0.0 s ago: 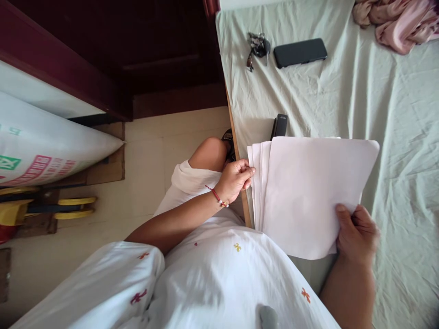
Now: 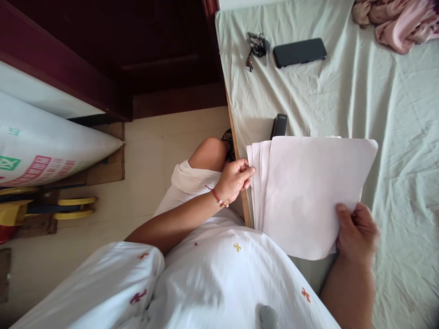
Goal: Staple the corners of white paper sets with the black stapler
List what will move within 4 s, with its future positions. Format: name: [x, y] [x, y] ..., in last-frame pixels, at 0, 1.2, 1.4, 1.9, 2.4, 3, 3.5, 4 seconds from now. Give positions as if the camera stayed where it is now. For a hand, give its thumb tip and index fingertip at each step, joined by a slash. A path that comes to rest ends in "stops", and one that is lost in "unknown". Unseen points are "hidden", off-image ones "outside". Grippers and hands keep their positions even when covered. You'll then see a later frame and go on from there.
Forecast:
stack of white paper sheets: [310, 194] [313, 196] [309, 196] [310, 195] [310, 196] [309, 195] [300, 199] [300, 198]
left hand: [264, 170]/[248, 170] [269, 173]/[260, 173] [272, 173]/[256, 176] [264, 171]/[250, 158] [268, 167]/[250, 173] [269, 173]/[256, 175] [271, 174]/[256, 177] [273, 177]/[257, 177]

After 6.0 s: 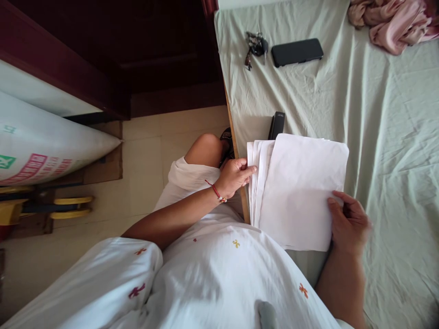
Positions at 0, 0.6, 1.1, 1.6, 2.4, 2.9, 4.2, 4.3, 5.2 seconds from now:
left hand: [267, 168]/[249, 174] [265, 167]/[248, 173] [270, 171]/[252, 172] [258, 174]/[251, 174] [263, 160]/[247, 174] [264, 163]/[247, 174] [265, 165]/[245, 175] [265, 164]/[245, 175] [272, 173]/[246, 180]

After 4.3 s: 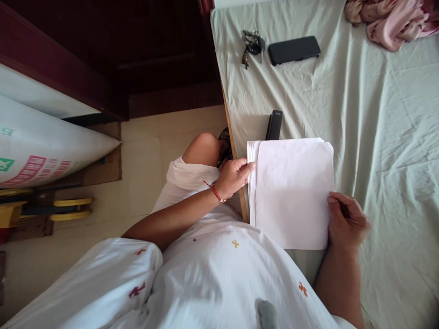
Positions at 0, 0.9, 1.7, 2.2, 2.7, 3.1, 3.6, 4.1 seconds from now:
stack of white paper sheets: [292, 192] [292, 192] [295, 191] [293, 191] [292, 191] [290, 185] [282, 138] [320, 119]
left hand: [263, 163]/[244, 175] [270, 172]/[244, 179] [269, 169]/[242, 180] [271, 174]/[243, 180] [272, 176]/[243, 181] [267, 169]/[242, 179] [255, 148]/[243, 160] [256, 153]/[251, 162]
right hand: [330, 198]/[329, 194] [328, 197]/[329, 195] [332, 196]/[333, 195] [330, 196]/[331, 194] [329, 196]/[330, 193] [336, 196]/[336, 193] [335, 204]/[316, 200] [342, 221]/[329, 203]

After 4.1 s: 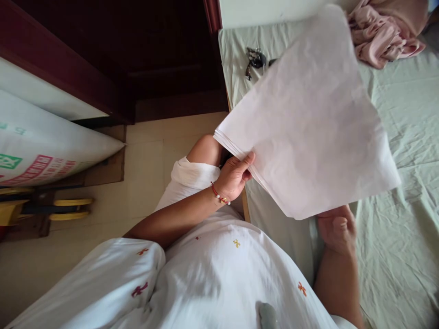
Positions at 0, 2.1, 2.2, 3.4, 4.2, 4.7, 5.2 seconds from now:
stack of white paper sheets: [314, 123] [328, 176] [321, 158] [291, 202] [298, 198] [301, 196] [302, 195]
left hand: [259, 152]/[253, 162] [262, 167]/[254, 167] [260, 163]/[249, 170] [265, 179]/[247, 185] [258, 148]/[267, 145] [268, 142]/[278, 139] [270, 146]/[279, 140]
right hand: [337, 216]/[325, 202] [334, 183]/[351, 174] [334, 184]/[351, 179] [312, 176]/[314, 186] unknown

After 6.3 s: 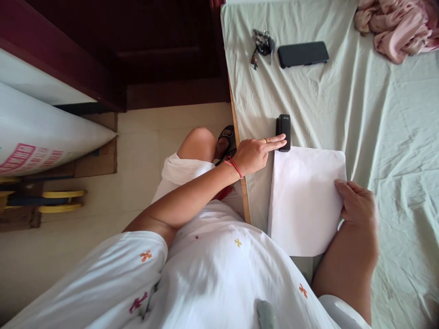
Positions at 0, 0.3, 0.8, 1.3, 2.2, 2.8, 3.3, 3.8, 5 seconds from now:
stack of white paper sheets: [307, 200] [307, 201] [306, 202] [303, 204] [296, 208] [292, 204] [295, 201] [291, 213] [306, 196]
black stapler: [283, 133] [283, 133] [269, 132] stops
left hand: [264, 149]/[287, 143] [266, 152]/[286, 145] [239, 153]/[253, 143] [168, 189]/[155, 166] [164, 211]/[178, 208] [192, 195]/[205, 194] [257, 191]/[265, 192] unknown
right hand: [331, 181]/[334, 185] [330, 181]/[334, 184] [329, 181]/[333, 187] [332, 187]/[336, 201] [328, 194]/[327, 198] [329, 190]/[325, 192] [331, 189]/[332, 200] [324, 190]/[327, 207] [335, 193]/[335, 189]

